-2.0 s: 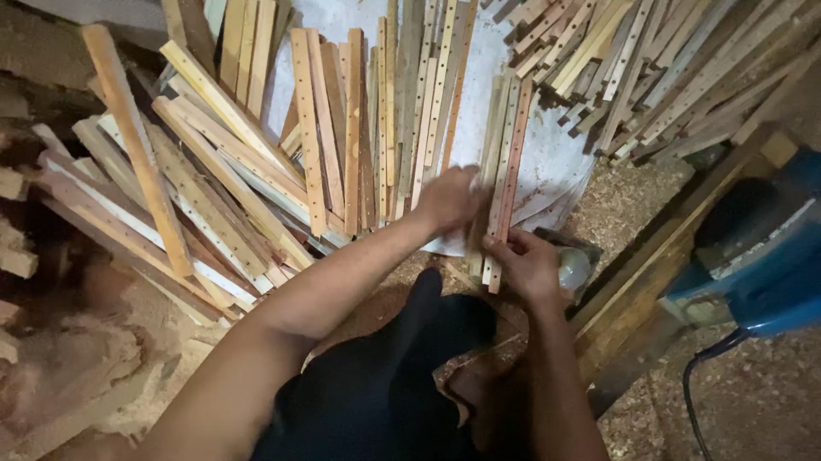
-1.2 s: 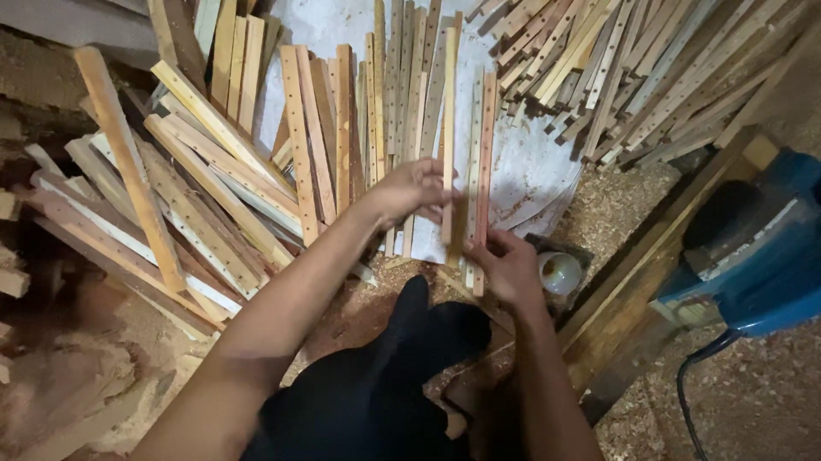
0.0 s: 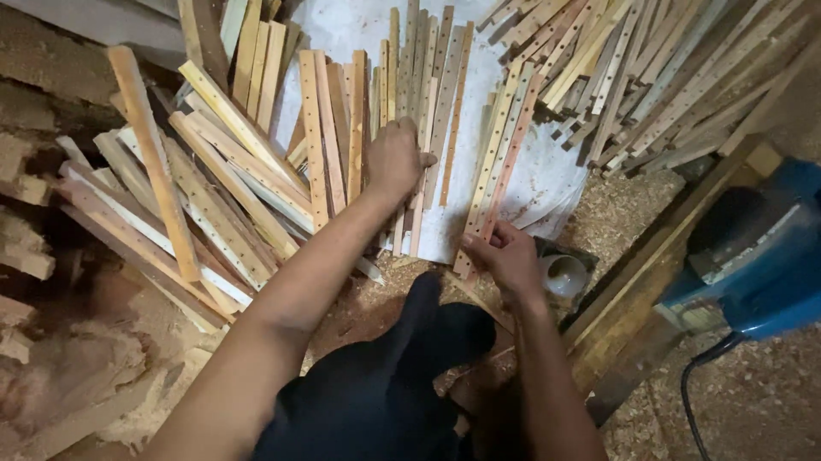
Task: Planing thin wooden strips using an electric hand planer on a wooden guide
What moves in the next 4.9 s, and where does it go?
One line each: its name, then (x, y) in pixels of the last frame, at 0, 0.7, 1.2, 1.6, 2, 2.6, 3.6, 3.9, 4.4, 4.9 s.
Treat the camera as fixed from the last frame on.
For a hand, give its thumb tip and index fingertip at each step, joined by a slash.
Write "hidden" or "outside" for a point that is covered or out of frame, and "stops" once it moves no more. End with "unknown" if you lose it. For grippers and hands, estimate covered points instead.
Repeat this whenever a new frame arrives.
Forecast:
blue electric hand planer: (759, 259) (759, 259) (759, 259) (759, 259) (735, 283) (642, 387) (666, 308) (733, 235) (779, 219) (756, 380)
bundle of thin drilled wooden strips: (500, 166) (542, 159) (767, 270) (784, 281) (739, 268) (803, 290) outside outside outside outside
left hand: (433, 162)/(410, 139) (487, 211)/(495, 179) (675, 285)/(669, 258) (732, 313)/(696, 273) (677, 288)/(658, 250) (777, 293)/(812, 231) outside (749, 152)/(757, 166) (696, 209)/(702, 196) (746, 289)/(719, 275)
right hand: (458, 234)/(477, 247) (491, 239)/(500, 243) (635, 318)/(641, 317) (763, 345)/(754, 341) outside (764, 449)/(714, 431) (779, 338)/(741, 350) outside outside outside

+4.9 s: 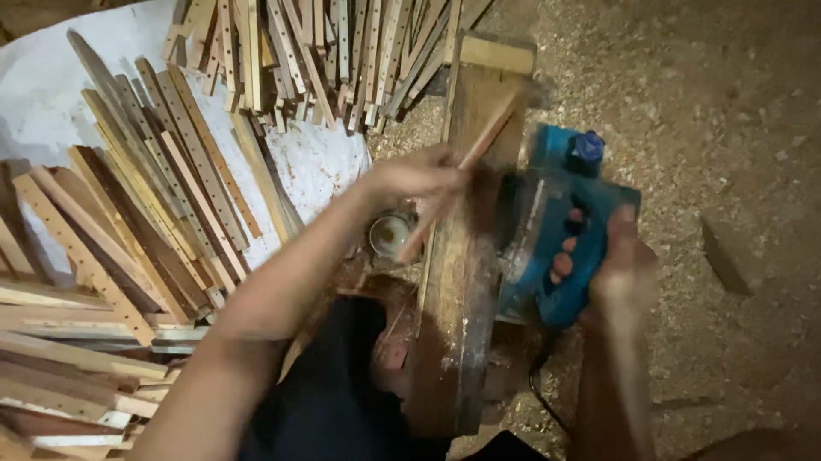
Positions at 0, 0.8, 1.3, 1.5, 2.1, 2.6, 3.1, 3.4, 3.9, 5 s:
blue electric hand planer: (562, 230) (534, 279) (484, 290) (488, 267) (493, 220) (498, 253) (489, 232) (502, 165) (492, 91) (524, 139)
bundle of thin drilled wooden strips: (462, 173) (476, 190) (495, 149) (497, 149) (502, 115) (496, 139) (491, 125) (478, 264) (478, 264) (435, 169)
left hand: (470, 177)/(464, 173) (457, 213)/(488, 212) (462, 155)/(509, 143) (480, 160)/(515, 140) (460, 105)/(493, 62) (467, 139)/(517, 130) (466, 104)/(515, 83) (417, 102)/(434, 51) (400, 142)/(405, 92) (439, 176)/(436, 167)
right hand: (629, 208)/(578, 218) (575, 265)/(533, 273) (502, 314)/(483, 323) (508, 281)/(485, 281) (517, 222)/(507, 241) (527, 251)/(505, 259) (527, 239)/(508, 242) (535, 137)/(510, 171) (532, 44)/(503, 90) (571, 97)/(539, 119)

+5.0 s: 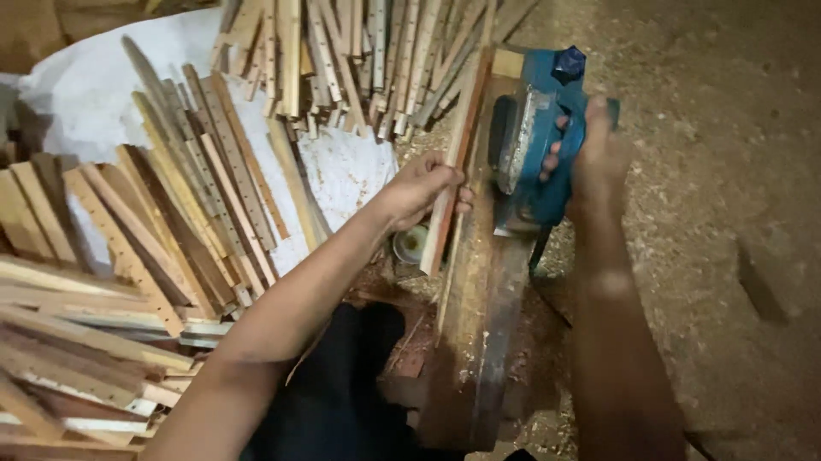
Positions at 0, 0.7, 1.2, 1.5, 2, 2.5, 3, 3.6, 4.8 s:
blue electric hand planer: (546, 138) (541, 131) (541, 131) (541, 131) (541, 131) (570, 196) (566, 262) (501, 273) (522, 165)
bundle of thin drilled wooden strips: (457, 164) (446, 161) (451, 164) (454, 165) (445, 152) (478, 159) (494, 204) (502, 157) (485, 259)
left hand: (459, 172)/(457, 165) (459, 184)/(446, 167) (460, 180)/(451, 166) (452, 182)/(453, 170) (463, 174)/(436, 147) (472, 184)/(461, 157) (480, 211)/(506, 207) (474, 149)/(524, 148) (462, 67)/(478, 49)
right hand: (598, 97)/(563, 119) (458, 232)/(456, 232) (436, 248)/(444, 235) (429, 250)/(439, 233) (571, 156)/(569, 173) (620, 182)/(586, 186) (618, 256)/(577, 259) (522, 282)/(499, 299) (568, 134)/(529, 163)

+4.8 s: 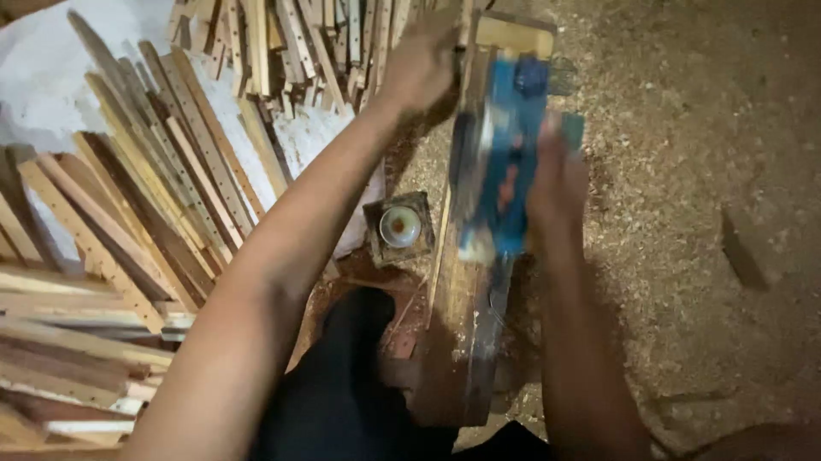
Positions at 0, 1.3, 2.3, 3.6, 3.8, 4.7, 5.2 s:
blue electric hand planer: (511, 156) (531, 219) (512, 301) (509, 213) (521, 198) (498, 263) (510, 195)
bundle of thin drilled wooden strips: (475, 256) (475, 256) (490, 153) (507, 104) (512, 87) (504, 146) (512, 84)
left hand: (445, 49)/(462, 29) (448, 99)/(451, 67) (487, 136)/(515, 116) (510, 49)/(536, 74) (502, 43)/(505, 36) (526, 110)/(523, 98) (429, 46)/(453, 38)
right hand: (559, 122)/(518, 153) (614, 179)/(558, 196) (549, 319)/(517, 321) (557, 216)/(530, 219) (574, 181)/(531, 204) (528, 268)/(494, 286) (542, 176)/(511, 201)

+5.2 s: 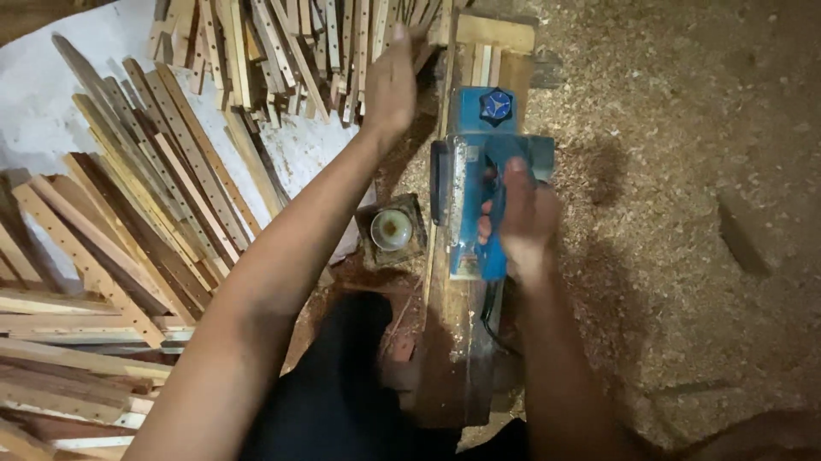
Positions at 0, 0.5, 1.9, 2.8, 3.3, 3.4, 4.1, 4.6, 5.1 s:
blue electric hand planer: (488, 182) (481, 113) (510, 284) (492, 192) (549, 251) (539, 229) (520, 276) (491, 250) (496, 255)
bundle of thin drilled wooden strips: (485, 70) (485, 70) (476, 137) (479, 75) (458, 163) (434, 174) (468, 149) (466, 124) (469, 135)
left hand: (397, 36)/(424, 27) (383, 64)/(409, 72) (478, 136)/(506, 110) (435, 52)/(443, 40) (474, 161)/(466, 162) (430, 165)/(431, 167) (482, 137)/(466, 112) (490, 112)/(460, 83) (488, 122)/(490, 70)
right hand: (517, 161)/(489, 188) (522, 66)/(494, 107) (548, 296)/(515, 297) (532, 167)/(500, 196) (608, 228)/(556, 251) (591, 210)/(550, 228) (555, 271)/(523, 279) (515, 258)/(498, 275) (535, 250)/(507, 266)

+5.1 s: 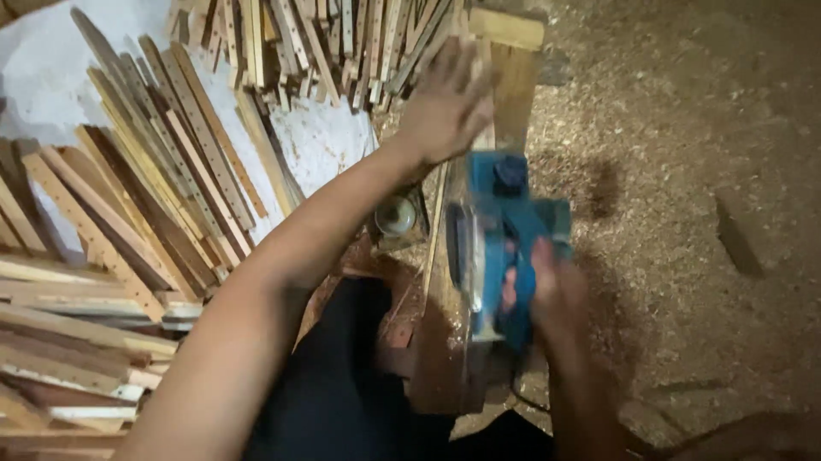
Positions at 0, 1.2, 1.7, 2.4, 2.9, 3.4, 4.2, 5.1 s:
blue electric hand planer: (500, 246) (483, 170) (488, 95) (508, 48) (563, 117) (547, 104) stops
bundle of thin drilled wooden strips: (477, 128) (458, 205) (458, 205) (458, 205) (464, 160) (317, 95) hidden hidden
left hand: (496, 118)/(499, 67) (411, 34)/(437, 10) (380, 74)/(401, 58) (394, 106)/(394, 89) (489, 179)/(459, 161) (386, 129)/(373, 104) (232, 187)/(234, 183) (177, 189)/(142, 184)
right hand: (539, 242)/(511, 257) (510, 143)/(489, 182) (520, 37)/(497, 72) outside/(528, 25) (624, 73)/(578, 100) (432, 113)/(444, 96) (260, 193)/(271, 189) (197, 232)/(198, 216)

